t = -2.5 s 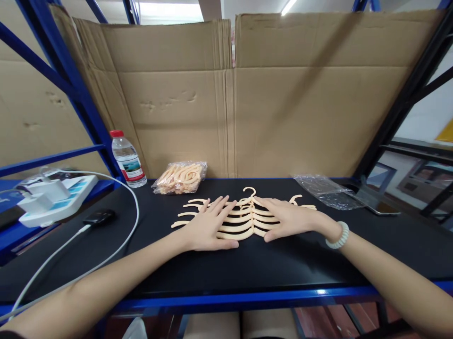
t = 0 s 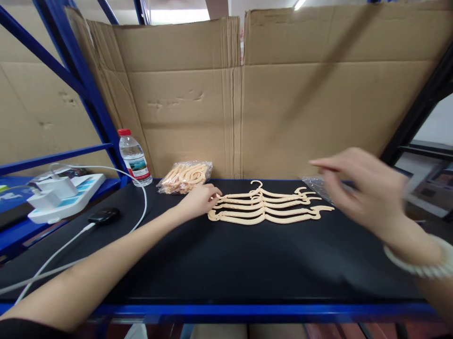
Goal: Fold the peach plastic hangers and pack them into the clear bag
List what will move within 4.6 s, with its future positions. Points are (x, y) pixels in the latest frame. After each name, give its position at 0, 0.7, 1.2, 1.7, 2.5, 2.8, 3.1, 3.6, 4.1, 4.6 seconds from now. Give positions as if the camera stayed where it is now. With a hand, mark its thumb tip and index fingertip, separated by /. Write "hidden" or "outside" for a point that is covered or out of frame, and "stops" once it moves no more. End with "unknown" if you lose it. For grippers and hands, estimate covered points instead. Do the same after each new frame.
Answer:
peach folding plastic hanger: (260, 191) (261, 190) (260, 189) (261, 188) (264, 161) (248, 186) (254, 183) (260, 191) (261, 190) (257, 193)
left hand: (217, 197)/(222, 198) (219, 192)/(224, 194) (216, 190)/(223, 191) (217, 191)/(222, 191) (233, 187)/(238, 188) (218, 183)/(222, 184) (224, 183)/(227, 184) (231, 189)/(233, 189) (232, 189)/(234, 190) (226, 185)/(217, 173)

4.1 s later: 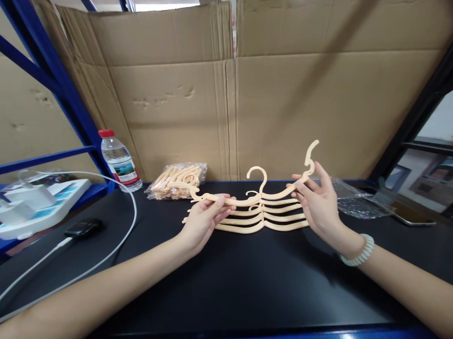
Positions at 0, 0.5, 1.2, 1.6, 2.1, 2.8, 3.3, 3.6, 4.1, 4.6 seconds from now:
peach folding plastic hanger: (260, 197) (254, 200) (250, 202) (252, 233) (252, 236) (256, 232) (246, 243) (242, 259) (236, 263) (222, 229)
left hand: (227, 196)/(230, 196) (220, 191)/(210, 178) (221, 189)/(213, 178) (246, 212)/(244, 206) (249, 219)/(249, 209) (249, 221)/(250, 214) (252, 222)/(252, 218) (252, 231)/(255, 221) (249, 239)/(253, 232) (231, 224)/(235, 203)
right hand: (297, 181)/(312, 163) (289, 187)/(292, 179) (287, 187)/(294, 180) (261, 211)/(258, 213) (255, 221)/(258, 231) (257, 225)/(259, 230) (255, 227)/(261, 243) (252, 237)/(249, 219) (261, 260)/(258, 246) (273, 216)/(270, 196)

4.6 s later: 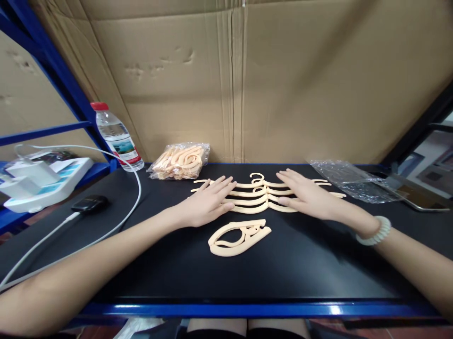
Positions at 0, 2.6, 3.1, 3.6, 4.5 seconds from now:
peach folding plastic hanger: (264, 184) (262, 170) (262, 170) (262, 170) (260, 164)
peach folding plastic hanger: (266, 190) (263, 175) stops
peach folding plastic hanger: (268, 198) (265, 180) stops
peach folding plastic hanger: (268, 205) (265, 185) stops
right hand: (277, 197)/(274, 178) (293, 175)/(286, 178) (292, 176)/(287, 180) (295, 163)/(290, 165) (281, 165)/(281, 161)

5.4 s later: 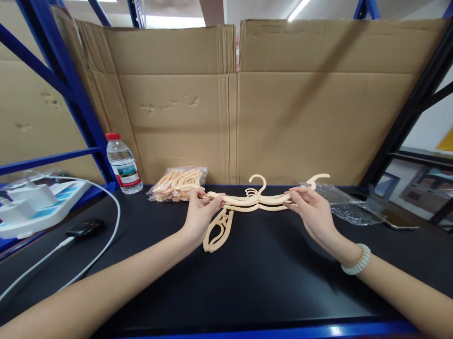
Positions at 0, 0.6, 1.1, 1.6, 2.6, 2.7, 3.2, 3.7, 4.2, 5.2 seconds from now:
peach folding plastic hanger: (258, 197) (263, 199) (260, 200) (257, 202) (262, 221) (260, 224) (257, 235) (258, 233) (259, 233) (253, 246)
left hand: (224, 197)/(205, 194) (228, 199)/(204, 200) (222, 197)/(199, 192) (224, 197)/(209, 186) (243, 211)/(236, 191) (248, 217)/(242, 195) (252, 221)/(246, 211) (254, 223)/(251, 214) (255, 224)/(252, 214) (257, 230)/(258, 227)
right hand: (291, 192)/(291, 193) (295, 190)/(308, 180) (290, 195)/(295, 189) (291, 195)/(297, 190) (283, 201)/(285, 193) (276, 209)/(273, 204) (262, 229)/(266, 235) (263, 231)/(267, 237) (265, 231)/(267, 234) (257, 241)/(260, 246)

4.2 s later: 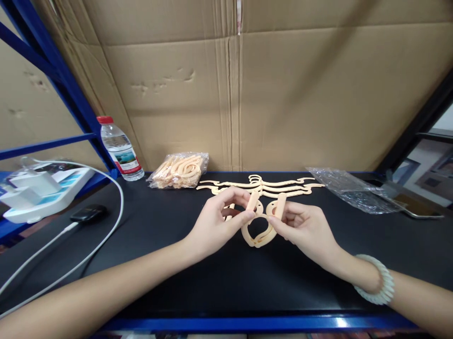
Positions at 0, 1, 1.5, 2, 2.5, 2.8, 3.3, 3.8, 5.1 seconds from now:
peach folding plastic hanger: (261, 221) (254, 235) (251, 239) (247, 239) (246, 236) (246, 229) (246, 224) stops
left hand: (256, 213)/(253, 202) (259, 219)/(260, 215) (255, 220)/(255, 207) (240, 214)/(246, 206) (227, 237)/(237, 232) (226, 238)/(235, 230) (229, 239)/(235, 225) (214, 230)/(226, 216) (213, 206)/(217, 201)
right hand: (267, 220)/(269, 222) (259, 231)/(262, 235) (254, 230)/(264, 239) (260, 226)/(260, 226) (250, 270)/(243, 221) (248, 254)/(239, 217) (247, 246)/(238, 214) (256, 241)/(246, 228) (273, 204)/(269, 206)

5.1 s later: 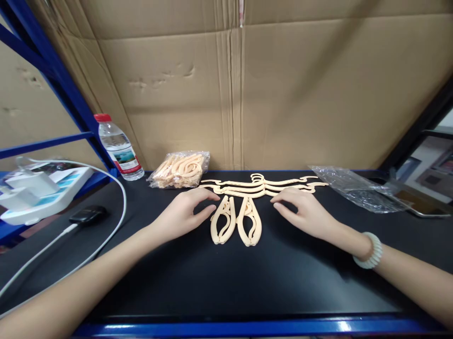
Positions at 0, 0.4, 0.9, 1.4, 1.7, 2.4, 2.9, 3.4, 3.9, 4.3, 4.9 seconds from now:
peach folding plastic hanger: (263, 182) (263, 182) (263, 182) (262, 183) (263, 182) (274, 157) (270, 182) (265, 176) (264, 173) (264, 197) (260, 205)
left hand: (215, 207)/(220, 202) (206, 195)/(209, 196) (205, 194)/(207, 192) (225, 180)/(226, 180) (230, 182)/(229, 184) (227, 168)/(228, 165) (230, 178)/(220, 174) (222, 174)/(205, 164) (223, 175)/(218, 170) (236, 181)/(233, 180) (249, 197)/(247, 188)
right hand: (277, 204)/(273, 206) (320, 166)/(316, 173) (316, 171)/(312, 174) (293, 180)/(287, 179) (291, 178)/(284, 179) (312, 160)/(306, 155) (305, 163)/(318, 165) (306, 164)/(307, 161) (303, 167)/(307, 165) (295, 172)/(298, 166) (267, 205)/(265, 211)

